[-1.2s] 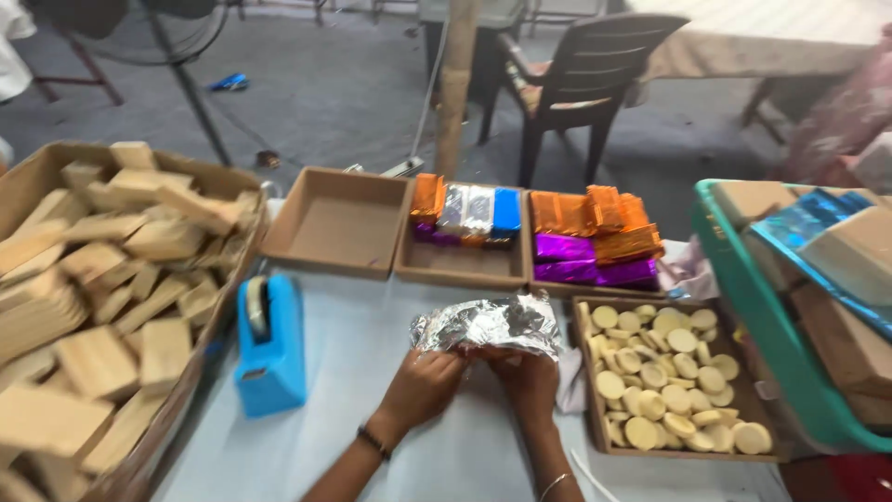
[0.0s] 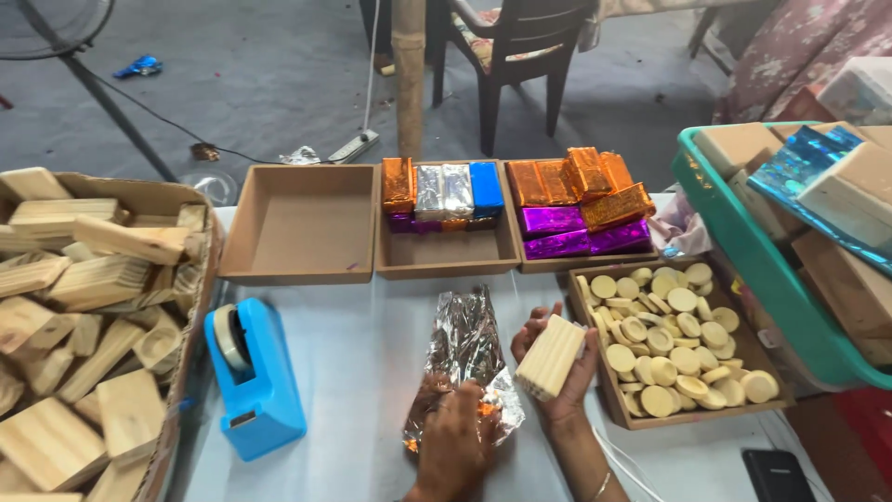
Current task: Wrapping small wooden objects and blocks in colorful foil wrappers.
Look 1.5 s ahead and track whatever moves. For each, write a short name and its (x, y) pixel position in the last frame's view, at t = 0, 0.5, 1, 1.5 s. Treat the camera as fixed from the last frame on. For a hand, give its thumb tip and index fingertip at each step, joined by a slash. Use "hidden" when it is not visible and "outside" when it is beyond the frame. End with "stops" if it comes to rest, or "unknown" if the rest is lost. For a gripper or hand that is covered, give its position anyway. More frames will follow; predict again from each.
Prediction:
silver foil wrapper sheet: (464, 365) (449, 371) (452, 347) (461, 361)
ridged wooden block: (551, 357) (524, 371) (534, 345) (588, 401)
left hand: (502, 415)/(478, 384) (487, 436)/(460, 379) (499, 414)/(495, 378) (502, 398)/(500, 389)
right hand: (596, 327)/(560, 305) (550, 351)/(541, 299) (559, 313)/(551, 277) (601, 359)/(577, 374)

